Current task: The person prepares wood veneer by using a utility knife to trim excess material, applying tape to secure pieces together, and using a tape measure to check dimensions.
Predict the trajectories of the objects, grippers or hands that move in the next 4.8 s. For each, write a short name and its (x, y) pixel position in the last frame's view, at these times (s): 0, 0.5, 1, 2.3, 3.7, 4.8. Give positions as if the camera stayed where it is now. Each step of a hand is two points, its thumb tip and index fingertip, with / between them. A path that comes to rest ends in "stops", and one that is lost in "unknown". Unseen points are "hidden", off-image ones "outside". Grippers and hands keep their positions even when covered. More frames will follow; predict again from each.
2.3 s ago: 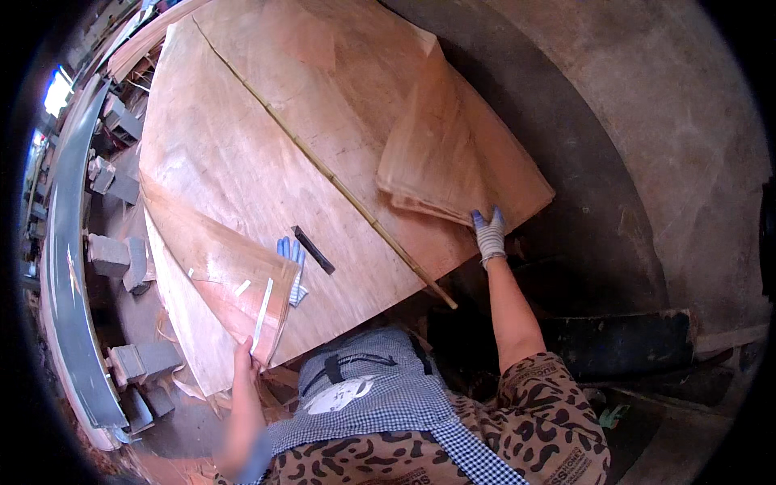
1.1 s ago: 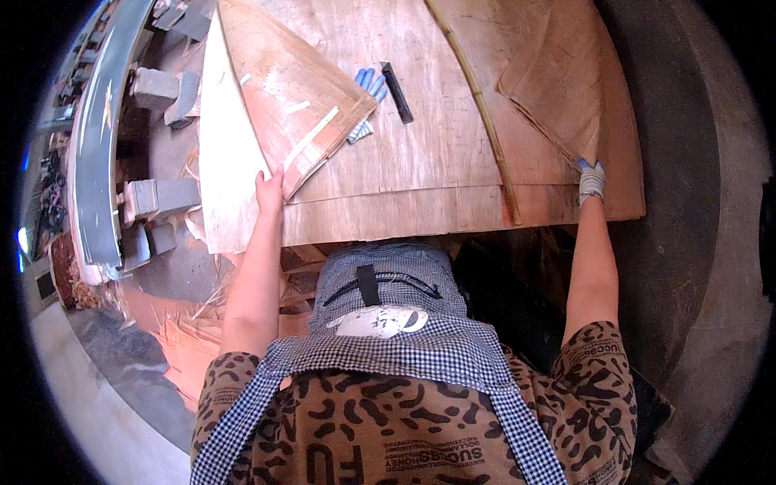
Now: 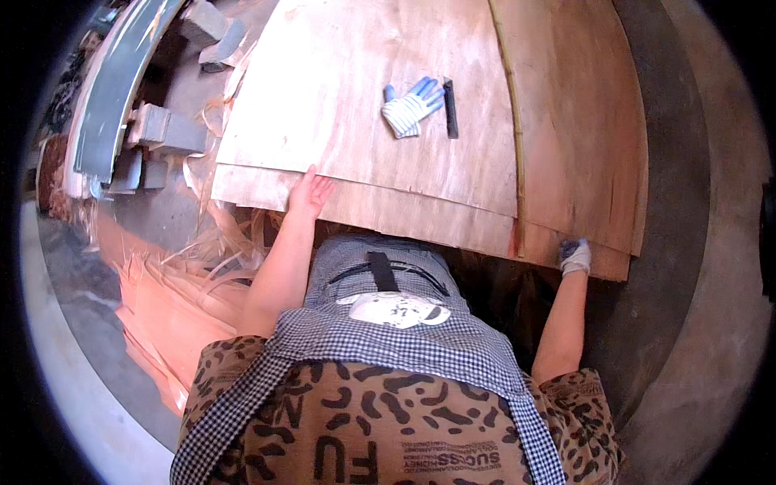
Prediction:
long bamboo stick: (510, 79) (510, 79) (510, 79) (510, 79) outside (155, 29)
spare blue and white work glove: (411, 107) (411, 107) (411, 107) (411, 107) (417, 105) (221, 176)
black utility knife: (451, 109) (451, 109) (451, 109) (457, 96) (515, 195) (237, 126)
bunch of large veneer sheets: (430, 79) (434, 79) (439, 71) outside stops
left hand: (314, 167)/(317, 171) (337, 167)/(336, 171) (341, 164)/(342, 168) (312, 176)/(277, 173) (391, 143)/(381, 132) (218, 198)/(210, 186)
right hand: (584, 236)/(576, 236) (567, 228)/(564, 233) (564, 224)/(563, 229) (472, 119)/(482, 102) (525, 205)/(535, 195) (297, 124)/(302, 132)

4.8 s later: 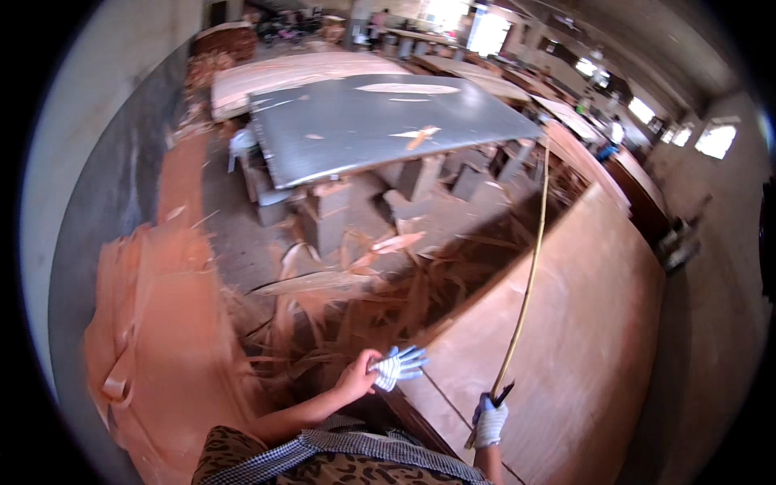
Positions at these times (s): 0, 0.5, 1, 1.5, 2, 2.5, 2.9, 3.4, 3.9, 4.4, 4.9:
long bamboo stick: (532, 279) (425, 162) (363, 102) (307, 75) (263, 60) (252, 55) (262, 53) (295, 48) (303, 52) (304, 47) (281, 46)
spare blue and white work glove: (398, 365) (282, 278) (226, 183) (200, 122) (207, 103) (212, 90) (225, 78) (255, 67) (266, 63) (261, 66) (232, 76)
black utility knife: (502, 395) (410, 243) (339, 148) (282, 102) (230, 94) (252, 89) (286, 87) (328, 87) hidden hidden hidden
long jagged veneer scrap: (276, 101) (276, 101) (276, 101) (276, 101) (276, 101) (276, 101) (296, 86) hidden hidden hidden hidden
oval veneer scrap: (409, 87) (409, 87) (409, 87) (409, 87) (409, 87) (409, 87) (409, 87) (409, 87) (405, 91) (367, 83) (293, 74)
left hand: (377, 373)/(378, 357) (271, 282)/(268, 274) (215, 207)/(213, 200) (193, 134)/(197, 131) (215, 110)/(218, 113) (215, 93)/(216, 93) (227, 83)/(227, 83) (251, 74)/(252, 73) (257, 72)/(258, 72) (258, 73)/(258, 73) (232, 80)/(233, 82)
right hand: (485, 394)/(485, 402) (398, 251)/(400, 256) (332, 159)/(333, 163) (280, 112)/(280, 115) (225, 97)/(226, 100) (253, 98)/(256, 94) (269, 103)/(274, 101) (330, 95)/(333, 96) (379, 110)/(383, 112) (329, 106)/(331, 107) (250, 105)/(250, 106)

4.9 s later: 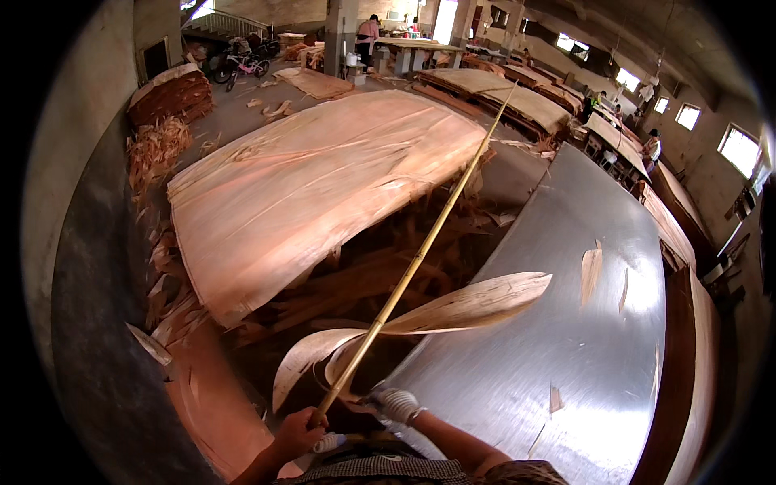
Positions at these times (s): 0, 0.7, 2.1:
long bamboo stick: (423, 249) (509, 329) (604, 375)
spare blue and white work glove: (329, 443) (400, 483) hidden
black utility knife: hidden (445, 427) (534, 474)
left hand: (324, 430)/(323, 427) (409, 471)/(415, 464) outside/(534, 479)
right hand: (374, 406)/(368, 400) (432, 430)/(429, 428) (519, 475)/(523, 472)

